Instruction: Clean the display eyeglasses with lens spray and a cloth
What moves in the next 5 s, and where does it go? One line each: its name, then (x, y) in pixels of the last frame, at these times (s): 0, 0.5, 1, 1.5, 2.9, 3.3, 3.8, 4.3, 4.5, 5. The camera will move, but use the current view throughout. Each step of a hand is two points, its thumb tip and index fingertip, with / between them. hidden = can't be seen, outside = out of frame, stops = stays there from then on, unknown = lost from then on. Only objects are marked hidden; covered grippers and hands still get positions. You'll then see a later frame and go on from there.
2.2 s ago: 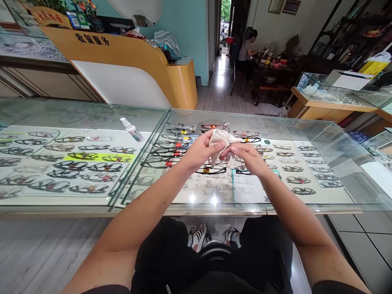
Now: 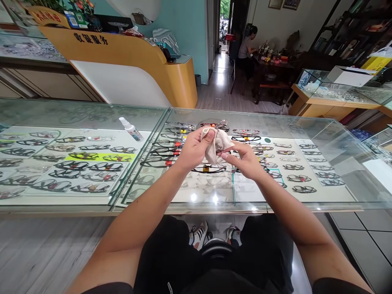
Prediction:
beige cleaning cloth: (216, 144) (217, 144) (218, 145) (217, 145) (194, 167) (199, 168) (206, 167) (219, 159) (219, 160) (225, 158)
clear pink eyeglasses: (220, 152) (220, 152) (221, 152) (223, 152) (212, 154) (211, 154) (218, 151) (225, 140) stops
left hand: (217, 131)/(217, 139) (217, 132)/(216, 141) (220, 134)/(218, 142) (227, 145)/(220, 140) (208, 154)/(195, 158) (210, 158)/(204, 158) (217, 162)/(204, 162) (230, 158)/(226, 152) (232, 158)/(227, 151) (230, 148)/(229, 147)
right hand: (221, 154)/(221, 157) (221, 157)/(220, 158) (220, 157)/(219, 158) (223, 156)/(220, 158) (231, 159)/(220, 163) (230, 160)/(220, 163) (229, 155)/(219, 153) (228, 144)/(227, 144) (228, 144)/(227, 143) (230, 143)/(229, 142)

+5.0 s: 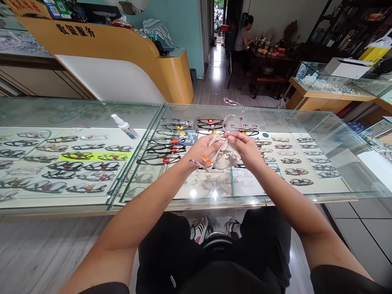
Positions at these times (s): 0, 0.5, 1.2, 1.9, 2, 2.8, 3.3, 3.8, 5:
beige cleaning cloth: (223, 154) (220, 153) (224, 153) (217, 147) (214, 145) (216, 137) (218, 139) (219, 148) (226, 148)
clear pink eyeglasses: (224, 135) (225, 134) (225, 134) (249, 122) (250, 121) (247, 134) (235, 139) (230, 144) (234, 134)
left hand: (228, 143)/(226, 142) (227, 139)/(222, 144) (227, 137)/(221, 144) (219, 130)/(218, 136) (215, 132)/(215, 132) (212, 136)/(216, 129) (211, 134)/(217, 131) (214, 140)/(221, 140) (231, 147)/(226, 135)
right hand: (227, 138)/(227, 137) (228, 137)/(229, 139) (229, 136)/(230, 138) (244, 124)/(243, 128) (250, 121)/(249, 124) (257, 126)/(250, 122) (243, 136)/(234, 134) (237, 146)/(227, 141) (232, 137)/(232, 140)

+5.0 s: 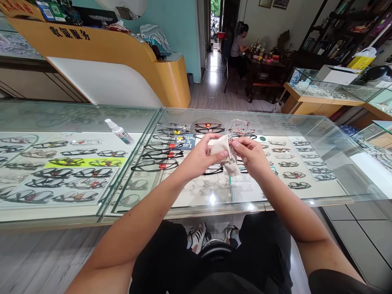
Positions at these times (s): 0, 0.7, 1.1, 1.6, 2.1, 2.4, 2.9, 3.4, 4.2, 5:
beige cleaning cloth: (225, 154) (226, 153) (229, 154) (232, 158) (227, 155) (227, 155) (208, 138) (208, 138) (206, 151) (210, 153)
clear pink eyeglasses: (233, 139) (236, 138) (236, 139) (234, 140) (234, 140) (233, 140) (207, 123) (210, 122) (211, 123) (214, 124)
left hand: (230, 153)/(225, 140) (230, 149)/(221, 151) (230, 150)/(217, 149) (236, 156)/(233, 158) (234, 157)/(223, 157) (235, 158)/(222, 156) (210, 131)/(209, 128) (206, 130)/(210, 128) (202, 128)/(204, 132) (206, 129)/(208, 138)
right hand: (231, 142)/(231, 146) (237, 141)/(239, 148) (238, 140)/(241, 148) (235, 141)/(238, 148) (235, 140)/(238, 147) (236, 140)/(236, 147) (220, 153)/(228, 147) (221, 154)/(223, 156) (217, 162)/(216, 159) (221, 163)/(219, 165)

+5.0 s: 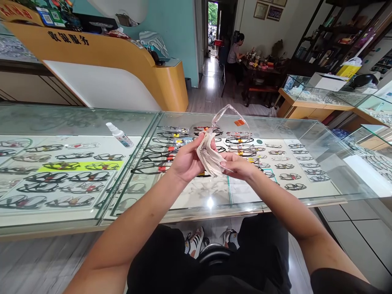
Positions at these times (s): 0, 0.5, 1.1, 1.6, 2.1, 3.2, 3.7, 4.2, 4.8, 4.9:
beige cleaning cloth: (210, 155) (208, 152) (221, 161) (219, 161) (217, 158) (218, 160) (217, 158) (222, 160) (220, 162) (221, 163)
clear pink eyeglasses: (214, 127) (196, 115) (225, 136) (230, 140) (228, 140) (229, 141) stops
left hand: (206, 132)/(208, 140) (199, 124)/(202, 131) (229, 150)/(225, 148) (233, 155)/(229, 154) (232, 151)/(227, 150) (226, 143)/(225, 150) (229, 148)/(224, 148) (228, 146)/(227, 146) (225, 141)/(226, 148) (226, 142)/(227, 151)
right hand: (221, 165)/(219, 167) (211, 173)/(209, 167) (236, 140)/(227, 145) (232, 143)/(227, 146) (229, 143)/(225, 148) (228, 147)/(224, 152) (229, 144)/(225, 149) (233, 140)/(229, 141) (230, 144)/(227, 145) (234, 141)/(231, 142)

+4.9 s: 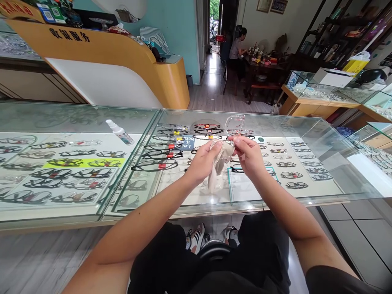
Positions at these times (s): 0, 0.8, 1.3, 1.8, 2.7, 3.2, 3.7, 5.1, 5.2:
beige cleaning cloth: (219, 162) (217, 164) (216, 160) (203, 166) (205, 162) (209, 157) (213, 151) (212, 157) (212, 155)
clear pink eyeglasses: (230, 136) (244, 132) (241, 136) (210, 166) (215, 157) (217, 153) (217, 154) (223, 156) (223, 155)
left hand: (224, 140)/(226, 149) (214, 136)/(215, 143) (221, 150)/(219, 148) (210, 148)/(214, 153) (215, 149)/(211, 152) unknown
right hand: (233, 139)/(230, 140) (245, 135)/(244, 137) (239, 142)/(237, 141) (216, 167)/(212, 166) (218, 161)/(216, 160) (218, 150)/(219, 152) (219, 150)/(219, 154) (220, 151)/(226, 157) (220, 150)/(225, 156)

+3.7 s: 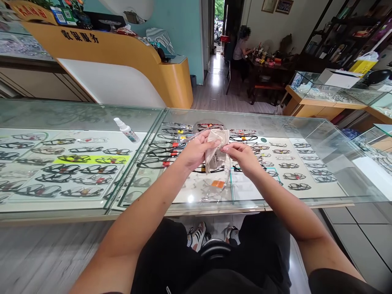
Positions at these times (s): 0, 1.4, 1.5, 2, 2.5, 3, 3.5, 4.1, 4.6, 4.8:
beige cleaning cloth: (217, 149) (215, 155) (215, 154) (215, 157) (147, 150) (100, 166) stops
clear pink eyeglasses: (220, 153) (226, 155) (227, 154) (227, 156) (245, 133) (249, 126) (257, 129) (249, 122) (234, 122) (240, 99)
left hand: (224, 143)/(220, 134) (223, 137)/(218, 148) (223, 136)/(221, 144) (222, 137)/(213, 150) (141, 118)/(142, 131) (108, 146)/(78, 136) (246, 159)/(254, 158) (239, 127)/(243, 126) (206, 117)/(206, 112) (197, 92)/(197, 79)
right hand: (222, 149)/(222, 152) (223, 149)/(229, 156) (224, 149)/(228, 155) (227, 148)/(231, 155) (249, 131)/(245, 137) (252, 126)/(247, 128) (257, 123)/(253, 127) (265, 120)/(256, 124) (259, 132)/(255, 123) (272, 107)/(268, 104)

